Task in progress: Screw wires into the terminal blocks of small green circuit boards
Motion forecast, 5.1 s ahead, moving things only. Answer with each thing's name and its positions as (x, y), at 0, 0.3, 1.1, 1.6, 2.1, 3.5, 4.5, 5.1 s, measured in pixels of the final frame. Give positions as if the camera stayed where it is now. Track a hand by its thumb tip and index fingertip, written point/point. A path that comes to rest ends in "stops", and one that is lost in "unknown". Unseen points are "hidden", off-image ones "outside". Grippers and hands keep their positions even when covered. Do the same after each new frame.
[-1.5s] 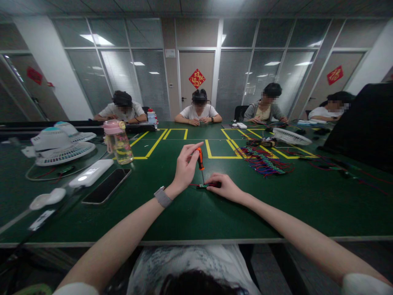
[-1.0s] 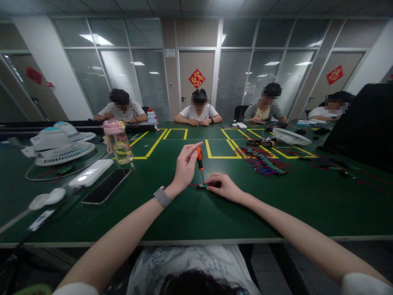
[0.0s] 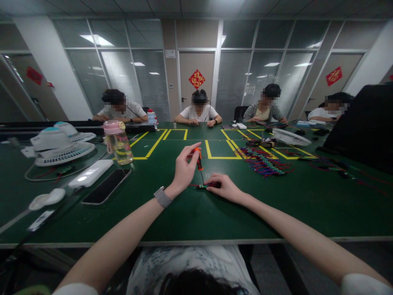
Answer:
orange and black screwdriver: (200, 164) (200, 164) (201, 165) (201, 165) (201, 164) (201, 165) (195, 164) (196, 177)
left hand: (199, 152)/(202, 144) (197, 151)/(203, 143) (200, 153)/(204, 146) (203, 155)/(205, 148) (200, 152)/(203, 145) (203, 154)/(206, 145) (194, 149)/(194, 140) (201, 189)/(202, 180)

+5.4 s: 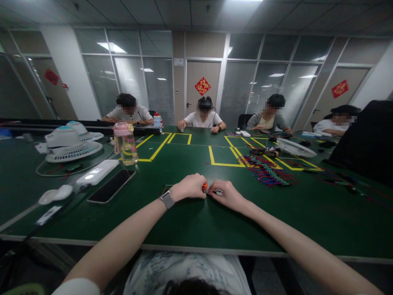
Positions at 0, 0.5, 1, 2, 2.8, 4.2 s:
orange and black screwdriver: (202, 188) (203, 188) (194, 163) (196, 165) stops
small green circuit board with wires: (208, 193) (207, 195) (204, 194) (299, 197) (296, 200) (282, 182)
left hand: (205, 196)/(204, 191) (204, 197)/(203, 192) (208, 168)/(205, 163) (206, 165)/(206, 164) (207, 166)/(208, 166) (208, 168)/(208, 169)
right hand: (211, 194)/(209, 196) (211, 193)/(210, 197) (208, 192)/(210, 195) (302, 201)/(302, 201) (301, 203)/(300, 204) (287, 195)/(282, 185)

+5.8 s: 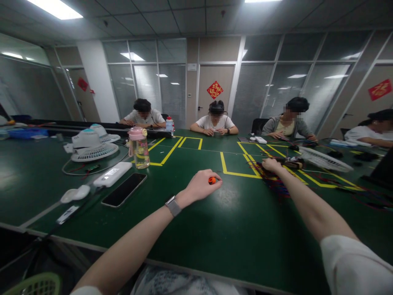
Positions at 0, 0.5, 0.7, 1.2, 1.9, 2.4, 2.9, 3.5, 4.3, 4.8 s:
orange and black screwdriver: (212, 180) (212, 181) (212, 181) (213, 181) (207, 169) (215, 185) (218, 187) (225, 191) (220, 187) (224, 190)
small green circuit board with wires: hidden hidden hidden (233, 162) (216, 194) (216, 211) stops
left hand: (222, 182)/(221, 183) (222, 183)/(221, 183) (221, 183)/(221, 184) (223, 184)/(222, 184) (216, 166)/(222, 168) (218, 164)/(220, 172) (219, 167)/(221, 176) (233, 176)/(243, 176) (228, 174)/(230, 173) (231, 177)/(236, 172)

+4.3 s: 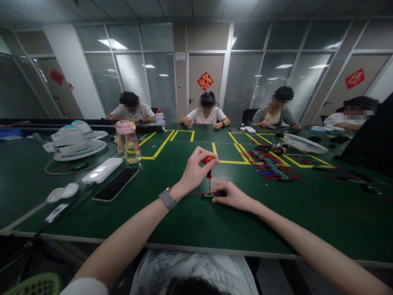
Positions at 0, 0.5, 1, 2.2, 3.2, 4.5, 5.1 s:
left hand: (217, 160)/(219, 159) (219, 162)/(224, 158) (214, 158)/(221, 154) (216, 159)/(223, 153) (137, 183)/(131, 171) (151, 187)/(143, 175) (151, 188)/(145, 176)
right hand: (211, 200)/(208, 197) (211, 198)/(209, 197) (211, 198)/(208, 196) (212, 175)/(211, 176) (214, 178)/(210, 177) stops

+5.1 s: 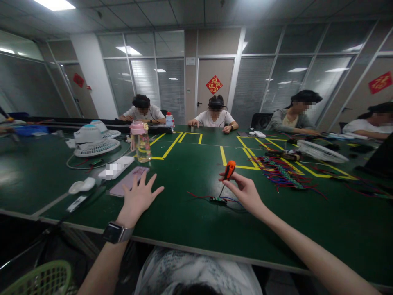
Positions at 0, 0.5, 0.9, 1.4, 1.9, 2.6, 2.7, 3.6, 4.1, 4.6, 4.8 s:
left hand: (161, 187)/(155, 174) (161, 186)/(156, 175) (161, 186)/(154, 175) (161, 186)/(154, 175) (161, 186)/(155, 175) (176, 190)/(176, 182) (186, 185)/(189, 176) (229, 167)/(230, 164) (229, 166)/(232, 162) (235, 170)/(238, 164) (230, 170)/(233, 154)
right hand: (224, 182)/(221, 180) (226, 182)/(232, 157) (226, 183)/(231, 158) (226, 182)/(232, 161) (227, 182)/(234, 160) (227, 180)/(233, 160) (226, 180)/(233, 159) (220, 202)/(219, 200) (219, 202)/(218, 201) (223, 183)/(221, 182) (224, 183)/(221, 183)

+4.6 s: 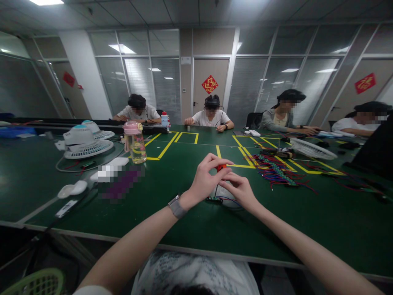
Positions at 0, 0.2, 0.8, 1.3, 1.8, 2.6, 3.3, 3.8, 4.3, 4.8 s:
left hand: (229, 169)/(232, 163) (225, 169)/(228, 153) (167, 189)/(155, 174) (165, 189)/(153, 175) (164, 190)/(152, 174) (164, 191)/(155, 173) (144, 181)/(141, 166) unknown

